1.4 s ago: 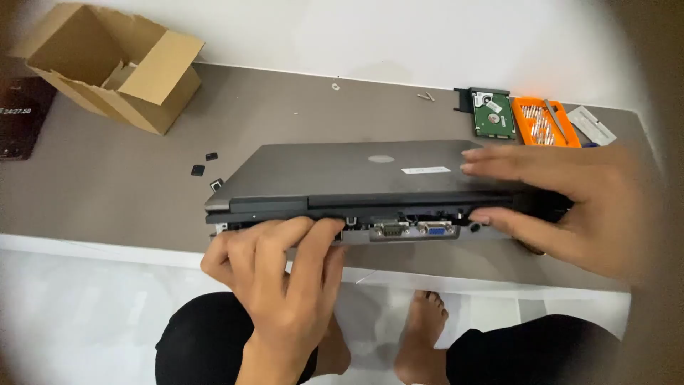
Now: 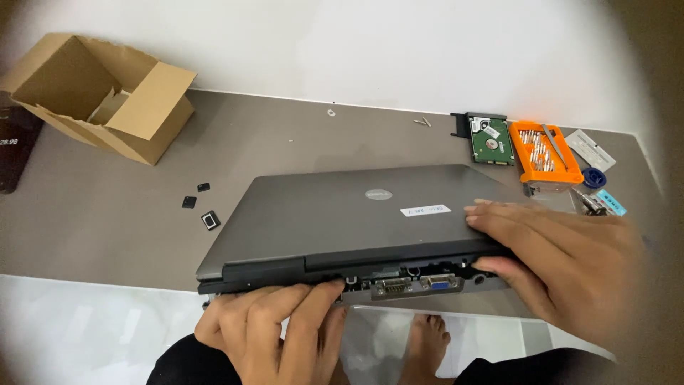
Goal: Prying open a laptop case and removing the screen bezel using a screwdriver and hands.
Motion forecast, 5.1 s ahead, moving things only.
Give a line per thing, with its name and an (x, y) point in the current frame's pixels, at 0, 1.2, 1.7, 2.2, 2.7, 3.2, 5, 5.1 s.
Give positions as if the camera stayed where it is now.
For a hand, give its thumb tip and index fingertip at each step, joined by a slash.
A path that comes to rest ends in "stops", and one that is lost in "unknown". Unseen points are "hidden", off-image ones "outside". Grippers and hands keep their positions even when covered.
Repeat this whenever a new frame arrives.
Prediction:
gray Dell laptop: (383, 227) (379, 226) (378, 220) (377, 194) (377, 187) (375, 222) (368, 223) (366, 221)
left hand: (331, 286)/(337, 279) (305, 264)/(323, 268) (322, 255)/(321, 254) (329, 213)/(310, 208) (330, 208)/(310, 197) (310, 245)/(307, 255) (205, 245)/(225, 208) (207, 244)/(224, 209)
right hand: (481, 262)/(472, 221) (497, 246)/(470, 206) (489, 232)/(467, 194) (490, 187)/(471, 154) (489, 183)/(473, 149) (492, 223)/(464, 185) (420, 302)/(446, 236) (377, 299)/(398, 241)

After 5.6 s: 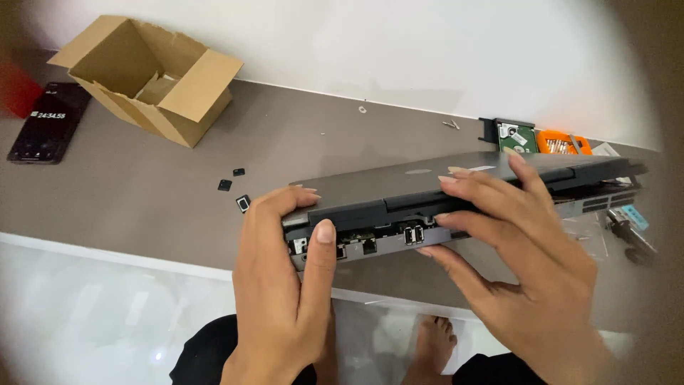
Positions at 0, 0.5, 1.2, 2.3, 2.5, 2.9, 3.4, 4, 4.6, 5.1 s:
gray Dell laptop: (449, 203) (465, 198) (479, 212) (462, 210) (458, 209) (456, 210) (455, 211) (456, 214) (451, 213) (450, 206)
orange and black screwdriver: (543, 269) (543, 269) (546, 297) (526, 226) (516, 211) (529, 257) (490, 266) (474, 272) (478, 216) (467, 171)
left hand: (317, 228)/(312, 198) (318, 212)/(312, 188) (334, 239)/(324, 209) (331, 237)/(324, 206) (330, 240)/(321, 209) (326, 240)/(320, 212) (327, 239)/(321, 211) (329, 237)/(323, 208) (323, 229)/(319, 204) (321, 212)/(317, 194)
right hand: (420, 242)/(442, 223) (599, 240)/(613, 233) (527, 285)/(538, 270) (494, 244)/(485, 226) (486, 230)/(479, 222) (506, 264)/(486, 233) (466, 271)/(457, 240) (454, 265)/(450, 244) (443, 228)/(437, 218) (436, 199)/(429, 198)

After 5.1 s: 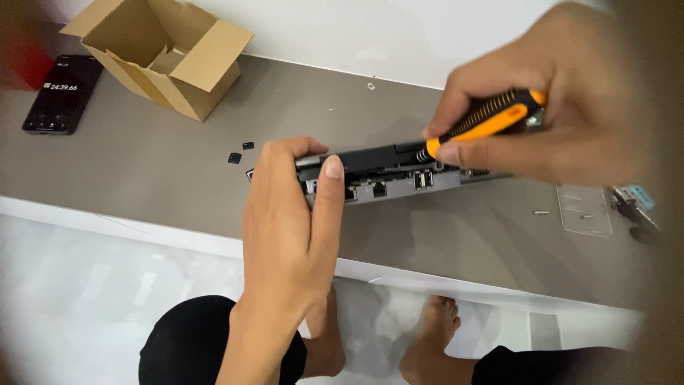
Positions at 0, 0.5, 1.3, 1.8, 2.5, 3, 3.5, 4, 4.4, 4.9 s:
gray Dell laptop: (454, 163) (447, 153) (435, 104) (429, 100) (431, 101) (438, 114) (453, 152) (453, 188) (449, 195) (453, 189)
orange and black screwdriver: (472, 127) (464, 114) (504, 51) (494, 48) (502, 42) (520, 70) (512, 93) (491, 155) (491, 159) (501, 158)
left hand: (328, 165)/(324, 154) (324, 151)/(323, 147) (309, 59)/(314, 84) (307, 50)/(307, 89) (307, 54)/(310, 91) (315, 96)/(316, 112) (321, 158)/(321, 145) (336, 227)/(310, 158) (333, 239)/(276, 159) (337, 239)/(282, 163)
right hand: (441, 154)/(433, 155) (437, 135)/(436, 144) (486, 53)/(472, 50) (483, 41)/(473, 53) (505, 14)/(491, 83) (510, 65)/(502, 27) (468, 156)/(462, 115) (466, 191)/(460, 165) (459, 185)/(460, 166) (461, 184)/(466, 168)

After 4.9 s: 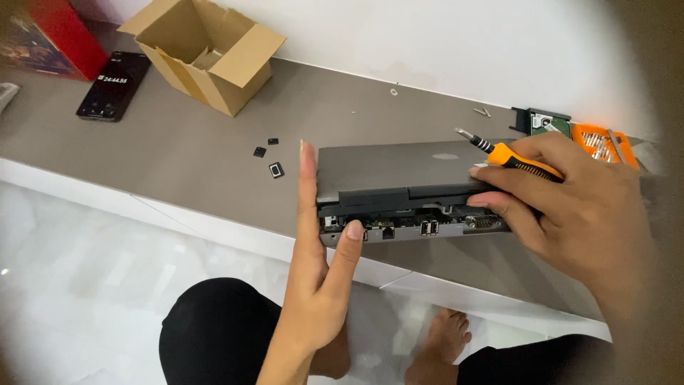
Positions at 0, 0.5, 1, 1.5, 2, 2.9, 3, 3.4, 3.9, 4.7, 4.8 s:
gray Dell laptop: (465, 187) (468, 185) (471, 182) (472, 182) (466, 182) (481, 146) (485, 119) (485, 93) (482, 87) (486, 131) (483, 153)
orange and black screwdriver: (515, 163) (510, 170) (511, 168) (510, 172) (499, 171) outside outside outside outside outside outside
left hand: (352, 222)/(307, 152) (346, 225)/(308, 151) (350, 226)/(310, 149) (345, 226)/(307, 151) (419, 239)/(423, 257) (440, 126)/(448, 144) (462, 110)/(453, 108) (463, 70)/(464, 41) (465, 47)/(468, 32) (471, 131)/(459, 129) (464, 150)/(456, 159)
right hand: (475, 186)/(480, 171) (463, 200)/(476, 177) (462, 201)/(478, 176) (457, 212)/(478, 181) (443, 212)/(475, 182) outside/(652, 120) outside/(683, 99) (627, 109)/outside (618, 104)/(679, 58) (603, 180)/(676, 124) (607, 197)/(668, 147)

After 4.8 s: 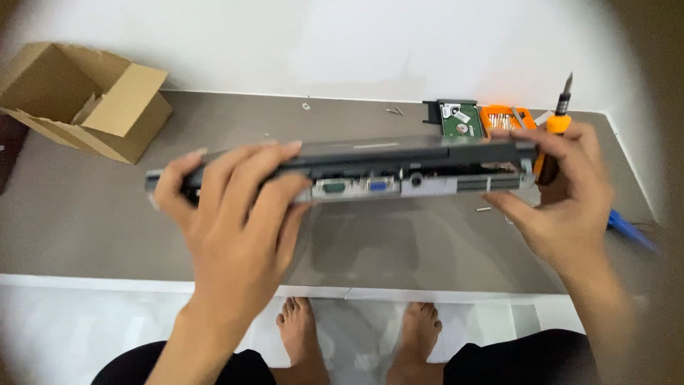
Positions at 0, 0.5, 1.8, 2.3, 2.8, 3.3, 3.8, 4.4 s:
gray Dell laptop: (344, 171) (346, 210) (339, 207) (338, 204) (332, 209) (324, 207) (338, 204) (335, 191)
orange and black screwdriver: (556, 133) (535, 208) (502, 225) (507, 231) (498, 249) (500, 249) (518, 226) (527, 178)
left hand: (300, 182)/(301, 190) (298, 252)/(309, 280) (292, 261)/(302, 276) (281, 257)/(291, 275) (260, 286)/(268, 284) (238, 281)/(235, 281) (265, 254)/(268, 263) (291, 227)/(294, 244)
right hand: (482, 186)/(516, 132) (489, 238)/(496, 214) (468, 247)/(467, 225) (457, 254)/(469, 232) (462, 261)/(460, 247) (471, 262)/(461, 248) (464, 253)/(480, 230) (477, 246)/(486, 180)

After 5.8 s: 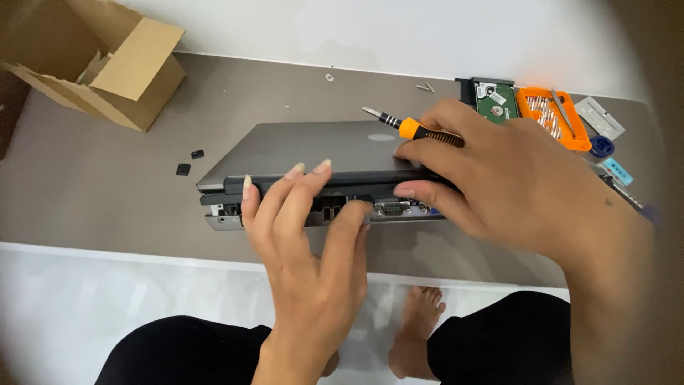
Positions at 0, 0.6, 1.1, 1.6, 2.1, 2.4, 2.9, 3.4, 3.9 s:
gray Dell laptop: (390, 171) (380, 165) (379, 168) (382, 165) (386, 161) (391, 161) (382, 189) (380, 231) (395, 212)
orange and black screwdriver: (423, 133) (423, 131) (422, 132) (425, 122) (431, 118) (447, 107) (477, 120) (516, 135) (520, 142)
left hand: (349, 211)/(362, 207) (246, 218)/(231, 209) (273, 220)/(200, 205) (271, 219)/(211, 206) (279, 217)/(229, 209) (285, 226)/(240, 222) (314, 273)/(230, 262) outside/(325, 384) (347, 322)/(321, 335)
right hand: (409, 186)/(410, 154) (412, 183)/(407, 149) (411, 183)/(407, 152) (413, 171)/(412, 145) (418, 171)/(420, 142) (434, 164)/(423, 131) (465, 184)/(440, 145) (513, 223)/(467, 153) (504, 209)/(475, 156)

